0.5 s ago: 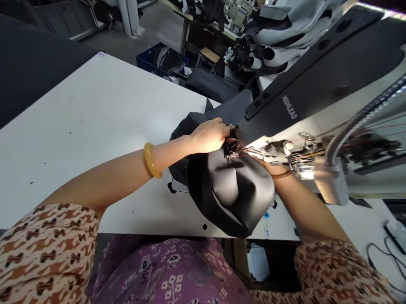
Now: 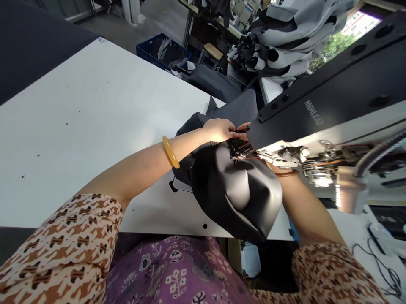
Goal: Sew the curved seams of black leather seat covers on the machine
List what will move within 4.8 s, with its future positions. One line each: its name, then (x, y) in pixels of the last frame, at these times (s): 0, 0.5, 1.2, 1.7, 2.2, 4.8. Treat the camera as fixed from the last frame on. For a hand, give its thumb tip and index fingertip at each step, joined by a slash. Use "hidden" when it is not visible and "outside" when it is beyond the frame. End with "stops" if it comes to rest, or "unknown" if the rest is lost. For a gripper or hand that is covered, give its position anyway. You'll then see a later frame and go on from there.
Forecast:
blue thread snips: hidden hidden (279, 209) (278, 192) (277, 174) (295, 235)
left hand: (236, 137)/(233, 138) (233, 137)/(236, 135) (237, 125)/(238, 130) (237, 124)/(238, 130) (227, 118)/(233, 125) (220, 172)/(227, 170)

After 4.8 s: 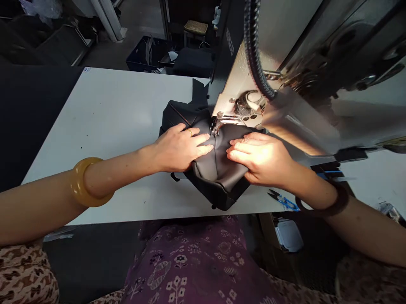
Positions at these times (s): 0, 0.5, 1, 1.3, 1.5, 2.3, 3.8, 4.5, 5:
black leather seat cover: (213, 159) (214, 157) (215, 155) (212, 156) (212, 152) (212, 157) (207, 160) (215, 156) (212, 150)
left hand: (197, 153)/(209, 149) (193, 161)/(208, 162) (197, 163)/(210, 160) (195, 155)/(203, 155) (191, 146)/(203, 142) (204, 162)/(214, 156) (203, 147)/(203, 151) (207, 153)/(210, 145) (210, 148)/(209, 142)
right hand: (243, 162)/(232, 162) (240, 163)/(229, 163) (239, 156)/(228, 158) (238, 149)/(227, 152) (242, 143)/(225, 133) (222, 181)/(221, 151) (219, 158)/(224, 158) (253, 157)/(248, 157) (239, 168)/(235, 175)

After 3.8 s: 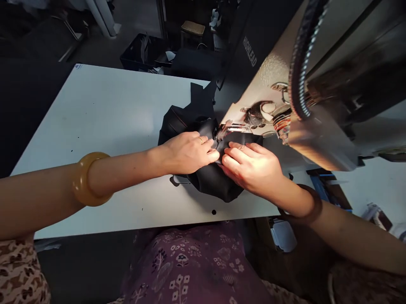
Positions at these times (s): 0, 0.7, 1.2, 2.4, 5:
black leather seat cover: (209, 165) (216, 161) (216, 156) (218, 156) (224, 163)
left hand: (208, 153)/(207, 156) (212, 159)/(214, 151) (215, 155)/(213, 147) (223, 135)/(214, 139) (214, 161)/(203, 150)
right hand: (224, 165)/(229, 165) (254, 162)/(249, 161) (241, 174)/(237, 180) (204, 180)/(203, 181) unknown

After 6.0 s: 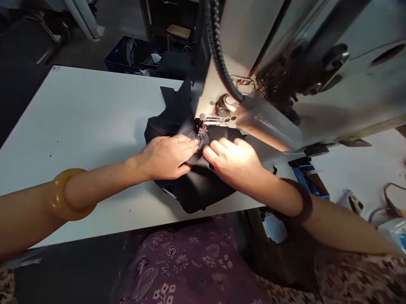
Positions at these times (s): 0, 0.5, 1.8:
black leather seat cover: (195, 165) (197, 167) (175, 147)
left hand: (189, 162)/(196, 150) (191, 162)/(195, 144) (136, 154)/(129, 170)

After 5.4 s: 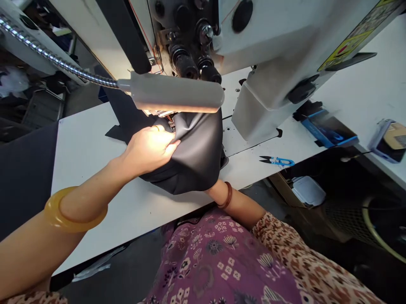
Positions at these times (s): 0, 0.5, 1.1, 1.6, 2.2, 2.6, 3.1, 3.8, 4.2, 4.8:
black leather seat cover: (183, 150) (181, 149) (162, 135) (158, 134) (153, 136) (156, 136) (162, 146) (146, 151) (138, 148) (136, 143)
left hand: (175, 142)/(166, 143) (174, 135)/(160, 145) (175, 151)/(177, 140) (173, 155)/(175, 150) (176, 152)/(178, 143) (179, 148)/(179, 138) (141, 145)/(148, 141) (143, 165)/(142, 166) (164, 143)/(171, 144) (172, 148)/(177, 138)

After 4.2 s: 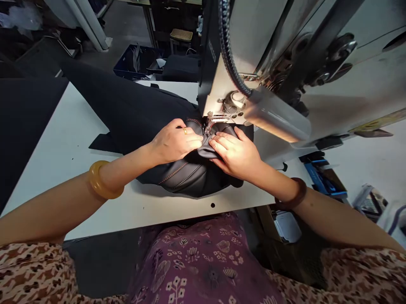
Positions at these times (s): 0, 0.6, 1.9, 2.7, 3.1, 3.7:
black leather seat cover: (168, 139) (168, 133) (163, 136) (150, 139) (152, 138) (155, 138)
left hand: (196, 143)/(200, 145) (199, 150)/(206, 142) (204, 150)/(203, 139) (199, 156)/(203, 148) (201, 151)/(204, 144) (198, 151)/(205, 142)

